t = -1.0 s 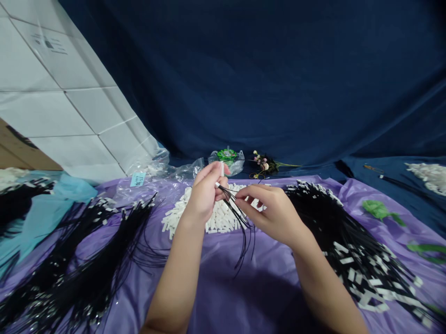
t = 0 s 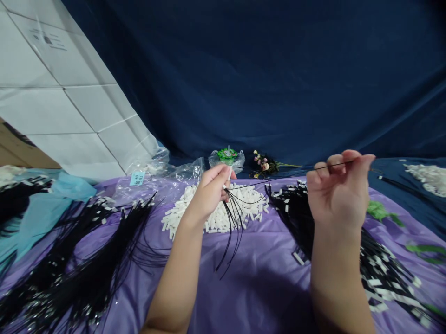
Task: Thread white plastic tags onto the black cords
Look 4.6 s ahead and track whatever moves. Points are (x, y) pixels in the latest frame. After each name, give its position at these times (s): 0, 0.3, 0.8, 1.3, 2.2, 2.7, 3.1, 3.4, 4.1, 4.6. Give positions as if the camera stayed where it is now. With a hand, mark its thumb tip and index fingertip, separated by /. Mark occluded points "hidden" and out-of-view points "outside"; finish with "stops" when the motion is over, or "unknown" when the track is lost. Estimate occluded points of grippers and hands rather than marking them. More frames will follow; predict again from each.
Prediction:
bunch of black cords: (235, 208) (236, 211) (242, 213) (242, 213) (247, 210) (243, 210) (242, 209) (240, 203) (245, 211) (247, 218)
white plastic tag: (229, 173) (234, 175) (243, 176) (247, 174) (236, 173) (227, 170) (228, 171) (218, 166) (241, 174) (242, 178)
left hand: (233, 165)/(233, 180) (237, 167)/(238, 182) (244, 171)/(248, 186) (249, 174)/(252, 185) (239, 165)/(241, 177) (231, 161)/(232, 172) (233, 162)/(233, 172) (224, 158)/(224, 167) (244, 166)/(246, 180) (243, 169)/(245, 184)
right hand: (370, 150)/(348, 155) (314, 173)/(312, 168) (264, 184)/(264, 189) (265, 182)/(266, 191) (267, 187)/(267, 187) (247, 198)/(241, 195) (246, 194)/(242, 199) (298, 182)/(286, 189) (271, 182)/(268, 180) (267, 180)/(264, 182)

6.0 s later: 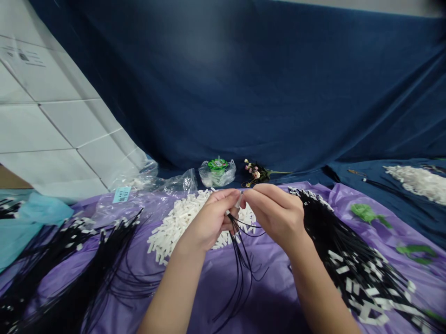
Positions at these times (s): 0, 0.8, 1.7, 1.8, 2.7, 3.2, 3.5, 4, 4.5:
bunch of black cords: (239, 239) (236, 221) (230, 222) (231, 222) (239, 227) (241, 228) (242, 228) (245, 223) (234, 218)
white plastic tag: (240, 195) (212, 183) (217, 184) (219, 186) (234, 190) (237, 191) (239, 191) (247, 192) (213, 181)
left hand: (242, 189)/(241, 206) (214, 174)/(217, 182) (221, 177)/(223, 187) (223, 177)/(225, 189) (236, 183)/(240, 197) (238, 183)/(243, 197) (240, 185)/(242, 199) (248, 194)/(254, 202) (215, 175)/(220, 181)
right hand: (253, 197)/(242, 201) (235, 207)/(234, 212) (282, 183)/(273, 185) (296, 176)/(285, 178) (252, 195)/(253, 198) (255, 195)/(254, 200) (254, 196)/(254, 204) (259, 194)/(261, 210) (268, 203)/(266, 208)

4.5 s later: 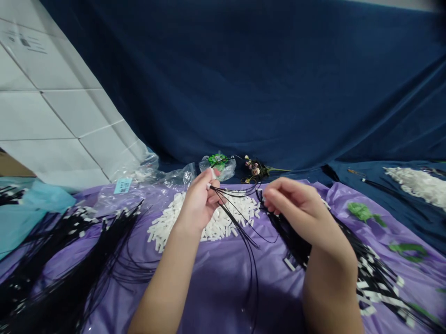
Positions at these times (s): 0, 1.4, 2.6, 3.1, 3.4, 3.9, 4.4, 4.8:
bunch of black cords: (232, 210) (237, 218) (231, 223) (218, 211) (221, 211) (229, 213) (234, 215) (233, 216)
white plastic tag: (213, 173) (232, 185) (234, 185) (201, 174) (204, 174) (226, 178) (232, 176) (236, 178)
left hand: (214, 168)/(219, 174) (233, 177)/(236, 192) (234, 180)/(236, 199) (203, 169)/(206, 173) (207, 166)/(209, 174) (227, 171)/(232, 181) (233, 176)/(239, 181) (236, 179)/(242, 186)
right hand: (265, 195)/(263, 200) (254, 186)/(254, 191) (246, 194)/(243, 192) (225, 223)/(221, 229) (299, 179)/(297, 174) (254, 185)/(252, 187) (251, 187)/(248, 194) (252, 188)/(249, 194)

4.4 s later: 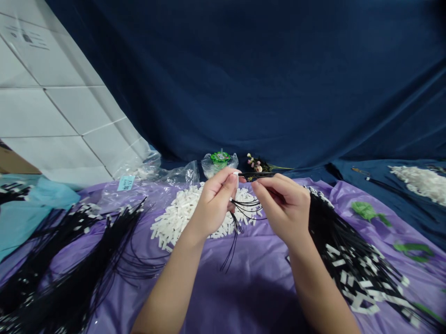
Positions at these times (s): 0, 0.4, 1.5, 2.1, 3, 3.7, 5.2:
bunch of black cords: (238, 212) (238, 214) (245, 216) (230, 191) (225, 201) (221, 203) (226, 205)
white plastic tag: (237, 173) (240, 176) (244, 178) (209, 171) stops
left hand: (238, 174)/(243, 178) (241, 177)/(247, 183) (246, 178)/(248, 188) (209, 166)/(215, 168) (208, 163)/(215, 172) stops
right hand: (256, 185)/(253, 191) (258, 186)/(254, 192) (257, 186)/(253, 191) (234, 201)/(236, 208) (228, 210)/(229, 215) (227, 205)/(223, 207) (331, 272)/(302, 255)

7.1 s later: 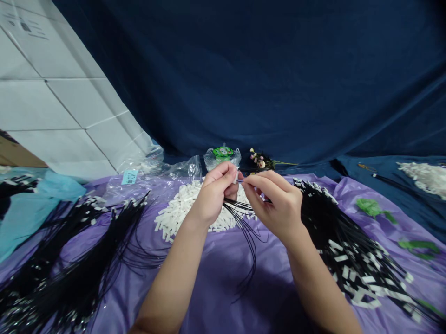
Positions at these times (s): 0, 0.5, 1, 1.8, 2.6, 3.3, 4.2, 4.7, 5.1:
bunch of black cords: (240, 210) (240, 208) (227, 191) (231, 193) (236, 194) (241, 202) (246, 206) stops
white plastic tag: (236, 175) (233, 173) (218, 166) (227, 171) (223, 168) (234, 170) (239, 166) (240, 173) (240, 167)
left hand: (242, 169)/(236, 180) (237, 166)/(236, 175) (222, 159)/(222, 167) (229, 163)/(231, 171) (223, 163)/(227, 170) (235, 164)/(234, 176) (243, 168)/(244, 175) stops
right hand: (248, 186)/(242, 187) (246, 182)/(240, 179) (235, 199)/(233, 204) (239, 201)/(239, 206) (255, 180)/(252, 180) (255, 185)/(254, 186) (257, 184)/(255, 189) (258, 184)/(252, 185) (256, 182)/(253, 187)

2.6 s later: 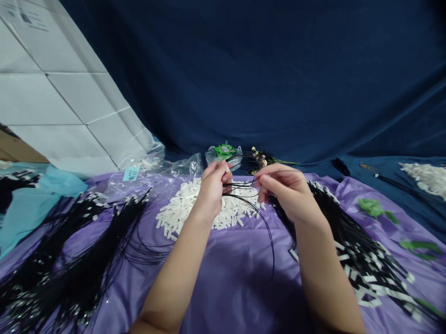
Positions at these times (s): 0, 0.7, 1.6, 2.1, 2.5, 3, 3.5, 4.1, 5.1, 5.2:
bunch of black cords: (239, 192) (245, 200) (250, 204) (249, 206) (249, 205) (244, 199) (231, 188) (232, 188) (235, 192) (238, 194)
white plastic tag: (226, 165) (238, 168) (244, 164) (244, 170) (244, 164) (232, 163) (213, 159) (217, 160) (219, 162) (222, 162)
left hand: (227, 160)/(230, 167) (239, 161)/(238, 173) (248, 165)/(248, 172) (247, 163)/(245, 175) (248, 165)/(247, 173) (236, 157)/(233, 169) (213, 154)/(218, 159) (217, 155)/(222, 160) (220, 158)/(224, 164) (222, 158)/(225, 165)
right hand: (259, 177)/(256, 178) (259, 183)/(259, 184) (261, 181)/(260, 187) (262, 181)/(257, 183) (260, 180)/(257, 184) (262, 179)/(262, 171) (239, 203)/(238, 203) (240, 204)/(238, 211) (400, 225)/(369, 223) (434, 260)/(391, 249)

